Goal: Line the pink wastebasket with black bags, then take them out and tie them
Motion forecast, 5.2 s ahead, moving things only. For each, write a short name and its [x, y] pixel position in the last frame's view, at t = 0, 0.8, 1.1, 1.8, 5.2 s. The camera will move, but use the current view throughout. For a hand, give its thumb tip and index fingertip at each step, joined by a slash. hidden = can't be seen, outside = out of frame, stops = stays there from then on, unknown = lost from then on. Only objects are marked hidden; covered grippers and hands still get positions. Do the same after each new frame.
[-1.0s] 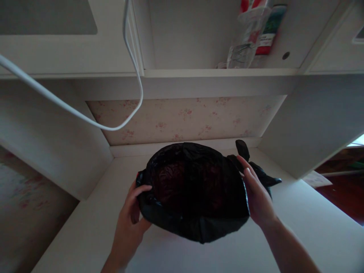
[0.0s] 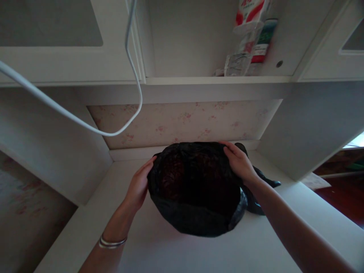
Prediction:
empty black plastic bag: [196, 189] [190, 181] [191, 180] [199, 187] [110, 207]
left hand: [154, 162]/[158, 156] [125, 168]/[128, 165] [137, 179]/[128, 166] [141, 176]/[139, 178] [135, 197]/[139, 190]
right hand: [222, 147]/[217, 143] [254, 154]/[250, 149] [237, 181]/[245, 162] [238, 204]/[225, 186] unknown

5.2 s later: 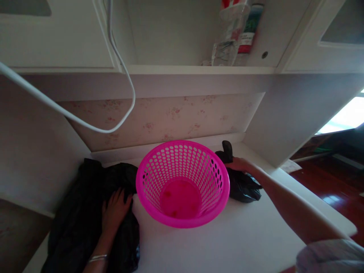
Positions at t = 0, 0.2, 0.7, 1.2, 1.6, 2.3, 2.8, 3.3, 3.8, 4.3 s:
empty black plastic bag: [94, 216] [93, 217] [93, 217] [93, 224] [92, 225] [92, 225] [95, 263] stops
black plastic bag with trash: hidden [241, 182] [246, 148] [236, 127] [176, 156] [177, 187] [180, 185] [186, 194] [184, 206] [184, 203]
pink plastic wastebasket: [183, 184] [183, 184] [183, 184] [183, 184] [183, 184] [183, 184] [183, 184] [191, 196] [189, 203] [189, 203]
left hand: [125, 201]/[128, 192] [125, 200]/[126, 191] [126, 199]/[127, 191] [128, 197]/[125, 190] [128, 197]/[125, 190] [128, 198]/[126, 190] [134, 210]/[135, 192] [151, 200]/[152, 213] [183, 197]/[186, 186] [163, 195]/[165, 201]

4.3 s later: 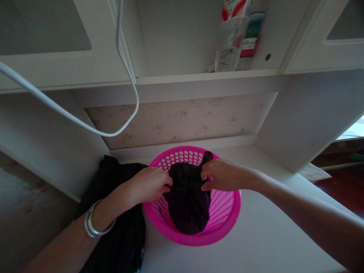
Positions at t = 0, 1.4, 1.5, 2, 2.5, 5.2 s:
black plastic bag with trash: [188, 197] [190, 196] [190, 196] [190, 197] [192, 200] [197, 214]
left hand: [169, 189]/[171, 194] [176, 189]/[181, 191] [175, 187]/[179, 190] [178, 190]/[180, 195] [183, 199]/[183, 192] unknown
right hand: [202, 189]/[207, 187] [209, 168]/[208, 173] [211, 168]/[208, 171] [201, 168]/[201, 174] [196, 182]/[192, 181] [245, 198]/[245, 202]

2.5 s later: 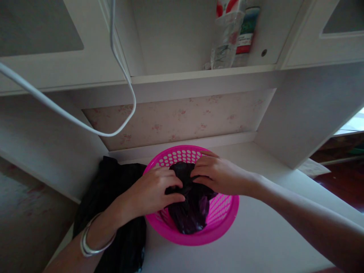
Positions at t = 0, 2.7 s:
black plastic bag with trash: [191, 199] [197, 213]
right hand: [195, 181]/[191, 180] [244, 195]/[244, 200]

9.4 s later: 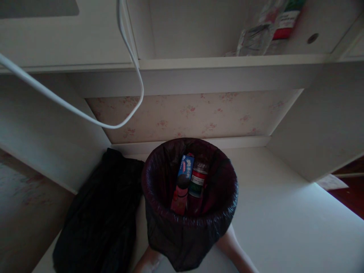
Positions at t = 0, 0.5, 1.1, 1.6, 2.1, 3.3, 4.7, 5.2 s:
black plastic bag with trash: hidden hidden [189, 196] [189, 190] [190, 176] [193, 163] [191, 166] [183, 179]

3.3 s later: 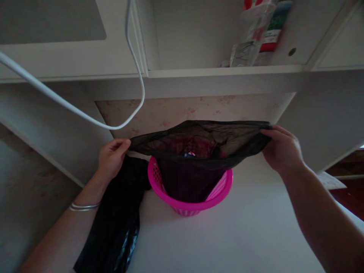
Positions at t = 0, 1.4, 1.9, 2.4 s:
black plastic bag with trash: [192, 157] [191, 159] [184, 170] [180, 168]
left hand: [130, 142]/[124, 142] [168, 153]/[166, 148] [180, 136]/[182, 141] [154, 162]/[156, 159]
right hand: [257, 130]/[260, 127] [214, 129]/[211, 131] [182, 176]/[175, 158] [188, 159]/[182, 161]

